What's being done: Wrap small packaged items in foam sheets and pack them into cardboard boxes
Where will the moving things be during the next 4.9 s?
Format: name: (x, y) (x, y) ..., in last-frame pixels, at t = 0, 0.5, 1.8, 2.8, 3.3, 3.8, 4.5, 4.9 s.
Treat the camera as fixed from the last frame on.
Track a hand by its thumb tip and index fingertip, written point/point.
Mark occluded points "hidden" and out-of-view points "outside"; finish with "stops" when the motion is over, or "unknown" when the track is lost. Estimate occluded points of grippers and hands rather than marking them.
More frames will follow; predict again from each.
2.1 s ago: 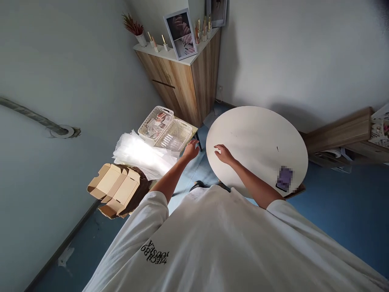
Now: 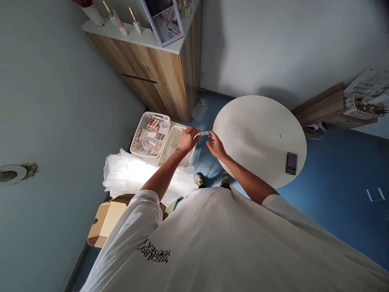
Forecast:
clear plastic case: (204, 133) (244, 151) (252, 162) (252, 158) stops
left hand: (199, 136)/(201, 132) (241, 154)/(243, 150) (250, 166)/(250, 159) (250, 159)/(250, 156) (251, 158)/(250, 155) (251, 157)/(250, 155) (251, 164)/(249, 159) (251, 160)/(248, 155)
right hand: (207, 142)/(208, 131) (250, 153)/(247, 147) (258, 166)/(255, 162) (259, 160)/(254, 160) (260, 159)/(254, 161) (260, 162)/(256, 163) (256, 165)/(252, 163) (259, 164)/(253, 161)

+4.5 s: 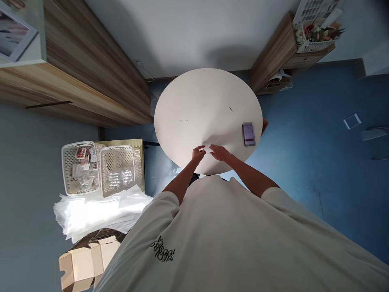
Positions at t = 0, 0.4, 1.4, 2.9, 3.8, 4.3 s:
clear plastic case: (207, 149) (206, 147) (207, 147) (209, 143) stops
left hand: (206, 152)/(205, 147) (205, 149)/(203, 144) (206, 155)/(203, 148) (206, 154)/(205, 148) (147, 162)/(148, 155) (99, 171)/(96, 163)
right hand: (211, 153)/(209, 150) (213, 150)/(208, 149) (214, 146)/(209, 145) (216, 152)/(213, 145) (169, 156)/(163, 155) (134, 167)/(129, 166)

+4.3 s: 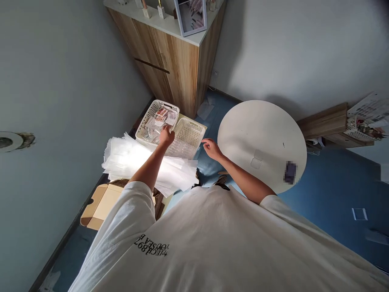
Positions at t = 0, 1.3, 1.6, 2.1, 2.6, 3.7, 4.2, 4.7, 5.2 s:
card of pink press-on nails: hidden hidden (230, 141) (261, 157) (260, 165) (256, 164) (256, 164) (258, 159) (255, 159)
left hand: (173, 133)/(172, 126) (194, 127)/(196, 124) (225, 138)/(228, 138) (253, 156)/(257, 150) (249, 166)/(249, 160) (252, 159)/(251, 153) (255, 158)/(253, 150) (254, 159)/(255, 153) (247, 164)/(250, 158)
right hand: (205, 145)/(199, 142) (206, 139)/(204, 137) (235, 138)/(231, 140) (264, 159)/(264, 159) (263, 168)/(262, 168) (263, 161)/(261, 158) (263, 159)/(262, 155) (266, 159)/(265, 155) (258, 168)/(258, 161)

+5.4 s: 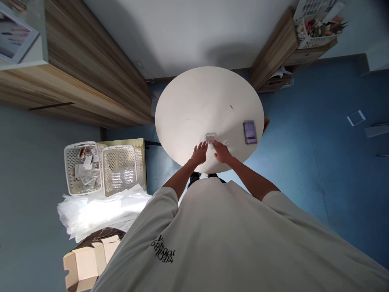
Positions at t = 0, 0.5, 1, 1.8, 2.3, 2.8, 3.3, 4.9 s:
white foam sheet: hidden hidden hidden hidden (96, 225) (93, 227) (97, 229) (182, 163)
left hand: (203, 155)/(208, 144) (201, 159)/(208, 144) (195, 161)/(198, 145) (172, 194)/(174, 180) (143, 220)/(145, 206) (139, 221)/(131, 208) (138, 218)/(127, 207) (184, 172)/(180, 159)
right hand: (216, 153)/(212, 143) (217, 156)/(212, 144) (219, 153)/(213, 143) (183, 181)/(178, 176) (161, 212)/(153, 208) (148, 205)/(142, 196) (148, 205)/(143, 203) (201, 157)/(200, 153)

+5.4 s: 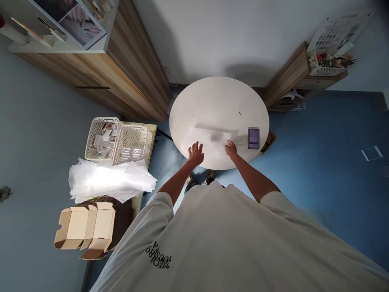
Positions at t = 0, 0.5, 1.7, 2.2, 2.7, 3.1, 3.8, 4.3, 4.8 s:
clear plastic case: (215, 137) (215, 137) (215, 137) (215, 137) (215, 137) (212, 133) (205, 135) (216, 139) (216, 141)
card of pink press-on nails: (214, 139) (214, 139) (214, 139) (214, 139) (214, 139) (210, 137) (205, 135) (216, 139) (216, 141)
white foam sheet: (213, 141) (209, 141) (209, 139) (223, 128) (225, 129) (227, 129) (219, 132) stops
left hand: (203, 154)/(203, 145) (202, 154)/(202, 146) (203, 150)/(204, 144) (206, 149)/(208, 142) (206, 145)/(209, 140) (210, 145)/(214, 136) (203, 142)/(201, 133) (213, 146)/(214, 136) (215, 147)/(216, 136)
right hand: (224, 146)/(224, 141) (218, 139)/(215, 137) (223, 140)/(218, 140) (231, 140)/(232, 136) (227, 147)/(226, 140) (230, 149)/(229, 141) (218, 154)/(217, 143) (223, 159)/(220, 153) (223, 157)/(220, 156)

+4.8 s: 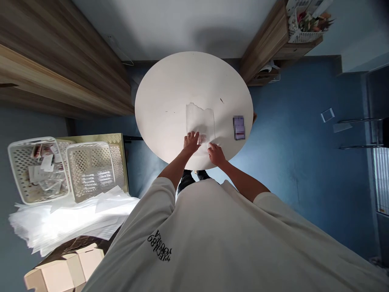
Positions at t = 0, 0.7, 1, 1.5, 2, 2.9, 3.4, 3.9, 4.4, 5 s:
left hand: (201, 144)/(200, 132) (197, 144)/(197, 142) (195, 138)/(196, 139) (196, 137)/(198, 133) (199, 145)/(201, 134) (198, 147)/(201, 144) (201, 142)/(201, 136) (196, 152)/(203, 141) (202, 149)/(207, 140) (196, 145)/(203, 136)
right hand: (211, 154)/(208, 153) (209, 140)/(208, 141) (210, 144)/(206, 140) (208, 147)/(203, 140) (209, 147)/(203, 139) (205, 147)/(202, 145) (203, 142)/(203, 140) (210, 139)/(213, 133) (211, 142)/(215, 141) (209, 144)/(210, 140)

